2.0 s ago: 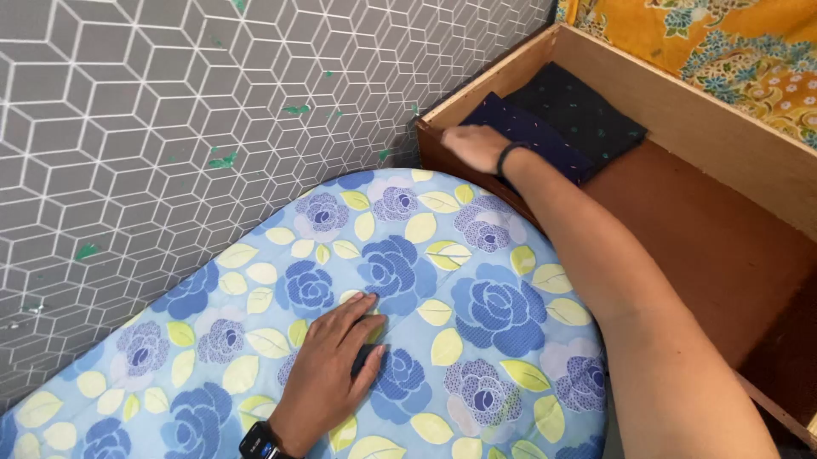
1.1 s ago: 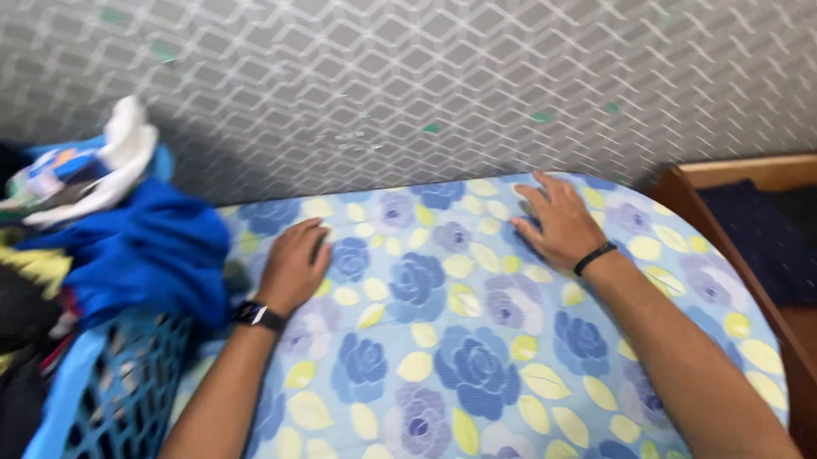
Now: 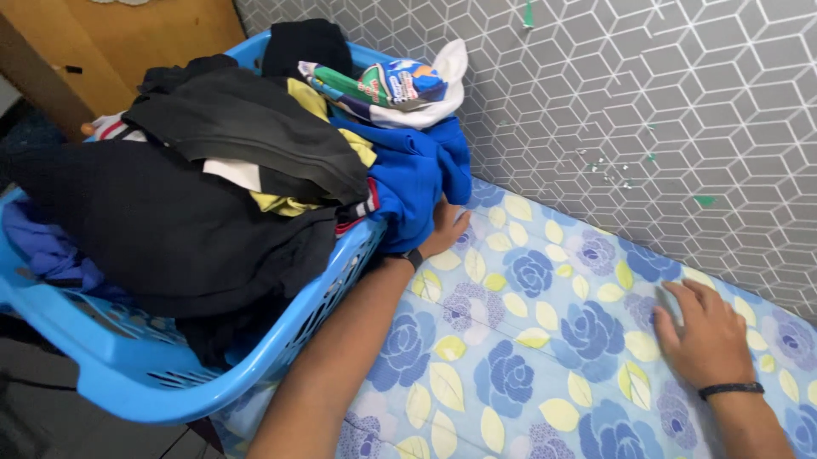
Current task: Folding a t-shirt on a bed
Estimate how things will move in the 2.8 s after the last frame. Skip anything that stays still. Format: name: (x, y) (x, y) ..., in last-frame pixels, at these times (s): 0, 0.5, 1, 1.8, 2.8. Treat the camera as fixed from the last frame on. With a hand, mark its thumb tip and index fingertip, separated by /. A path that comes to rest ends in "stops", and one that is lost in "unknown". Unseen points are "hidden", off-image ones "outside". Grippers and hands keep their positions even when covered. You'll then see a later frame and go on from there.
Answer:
yellow and black t-shirt with white sleeves: (262, 143) (262, 143) (241, 130) (500, 177) (588, 330)
left hand: (469, 212)/(462, 183) (503, 221)/(492, 210) (357, 166)/(338, 168) (528, 217)/(524, 165) (663, 389)/(681, 379)
right hand: (658, 315)/(666, 285) (475, 182)/(461, 167) (395, 209)/(380, 181) (748, 171)/(730, 175) (690, 397)/(683, 342)

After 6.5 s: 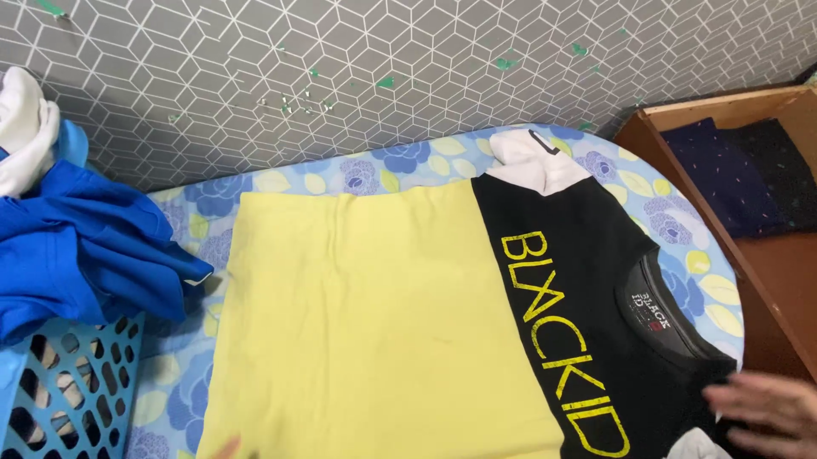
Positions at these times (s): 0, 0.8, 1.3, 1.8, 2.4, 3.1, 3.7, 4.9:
yellow and black t-shirt with white sleeves: (434, 325) (440, 320) (425, 314) (421, 309) (419, 314) (418, 308) (432, 311) (427, 306)
right hand: (778, 413)/(728, 380) (557, 156)/(574, 161) (576, 134)/(593, 142) (574, 108)/(586, 114) (549, 139)/(561, 135) (557, 143)/(580, 145) (559, 139)/(584, 154) (475, 196)/(475, 163)

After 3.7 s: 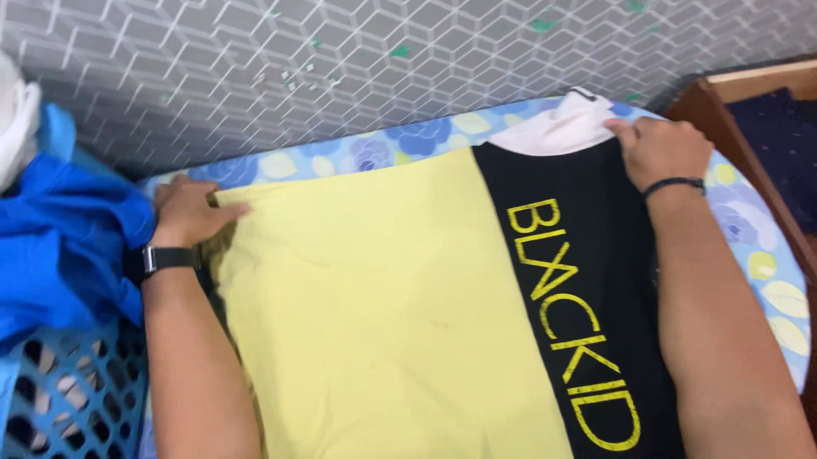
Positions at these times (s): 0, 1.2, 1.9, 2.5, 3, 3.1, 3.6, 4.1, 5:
yellow and black t-shirt with white sleeves: (453, 306) (449, 307) (447, 307) (446, 317) (460, 356) (461, 358) (464, 353) (469, 343) (445, 280)
left hand: (257, 206)/(226, 193) (326, 224)/(296, 193) (364, 197)/(372, 190) (254, 202)/(243, 196) (200, 347)/(227, 307) (205, 364)/(231, 317) (265, 288)/(255, 249) (245, 267)/(222, 280) (232, 170)/(212, 199)
right hand: (611, 120)/(639, 138) (509, 188)/(511, 150) (564, 106)/(596, 102) (651, 95)/(653, 95) (729, 202)/(720, 200) (732, 224)/(722, 222) (715, 197)/(716, 203) (714, 165)/(720, 165) (638, 100)/(646, 104)

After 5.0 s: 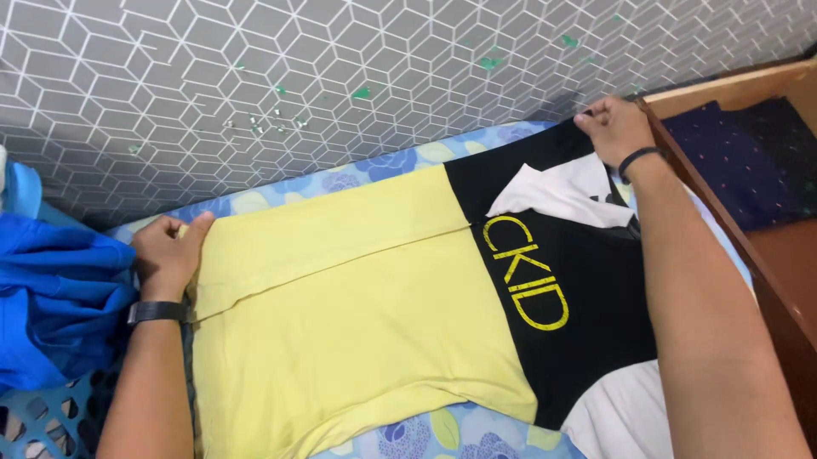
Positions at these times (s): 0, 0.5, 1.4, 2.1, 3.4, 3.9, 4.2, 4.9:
yellow and black t-shirt with white sleeves: (421, 300) (423, 307) (429, 305) (444, 303) (441, 311) (433, 307) (431, 297) (432, 300)
left hand: (203, 214)/(185, 244) (176, 211)/(172, 237) (277, 227)/(268, 222) (509, 204)/(502, 170) (535, 267)/(576, 231) (460, 272)/(476, 225) (406, 255)/(396, 204) (405, 255)/(398, 206)
right hand: (578, 116)/(586, 119) (572, 121)/(581, 111) (577, 125)/(582, 113) (600, 113)/(587, 108) (602, 117)/(602, 110) (568, 184)/(591, 169) (580, 204)/(588, 189) (607, 216)/(603, 211)

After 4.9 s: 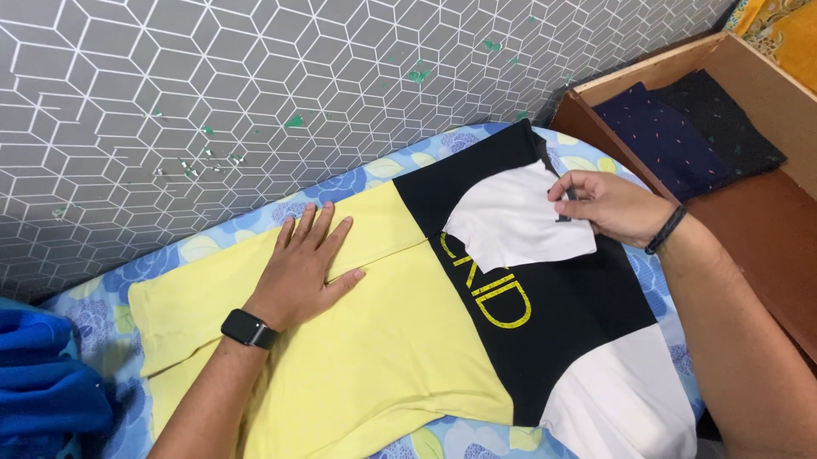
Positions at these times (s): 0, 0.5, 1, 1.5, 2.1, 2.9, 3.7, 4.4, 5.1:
left hand: (365, 274)/(352, 224) (504, 275)/(493, 270) (491, 275)/(487, 268) (389, 177)/(381, 187) (382, 183)/(376, 187) (413, 251)/(401, 206) (156, 290)/(147, 284) (283, 274)/(279, 256) (478, 283)/(474, 279)
right hand: (557, 206)/(553, 201) (553, 230)/(546, 220) (563, 245)/(552, 232) (506, 132)/(530, 128) (515, 128)/(536, 121) (416, 219)/(413, 179) (420, 228)/(411, 183) (477, 174)/(486, 138) (489, 174)/(485, 154)

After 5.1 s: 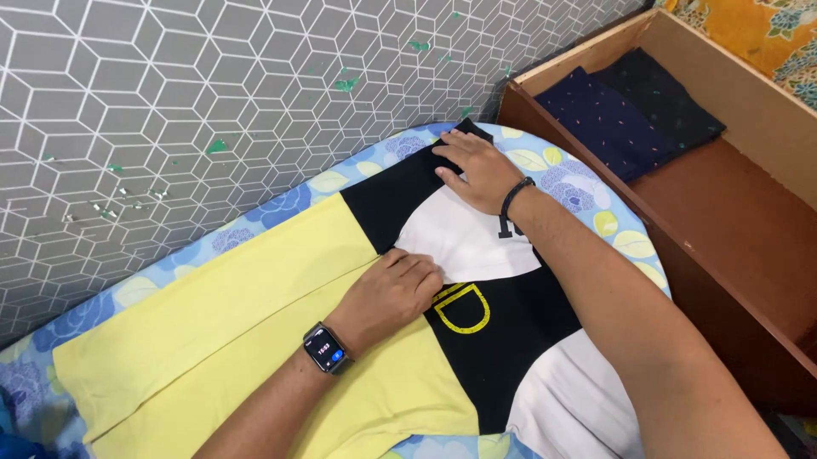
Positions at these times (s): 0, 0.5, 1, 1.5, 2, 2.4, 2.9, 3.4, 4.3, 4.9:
left hand: (436, 284)/(431, 279) (464, 280)/(472, 263) (454, 198)/(461, 196) (416, 173)/(424, 174) (401, 208)/(399, 179) (398, 200)/(405, 187) (430, 219)/(417, 186) (413, 233)/(412, 223) (274, 303)/(258, 263) (119, 334)/(99, 338)
right hand: (438, 170)/(433, 150) (509, 124)/(493, 117) (495, 107)/(477, 113) (453, 190)/(444, 160) (458, 178)/(456, 170) (480, 150)/(481, 150) (458, 151)/(459, 136) (428, 193)/(425, 155) (464, 154)/(467, 127) (472, 120)/(479, 116)

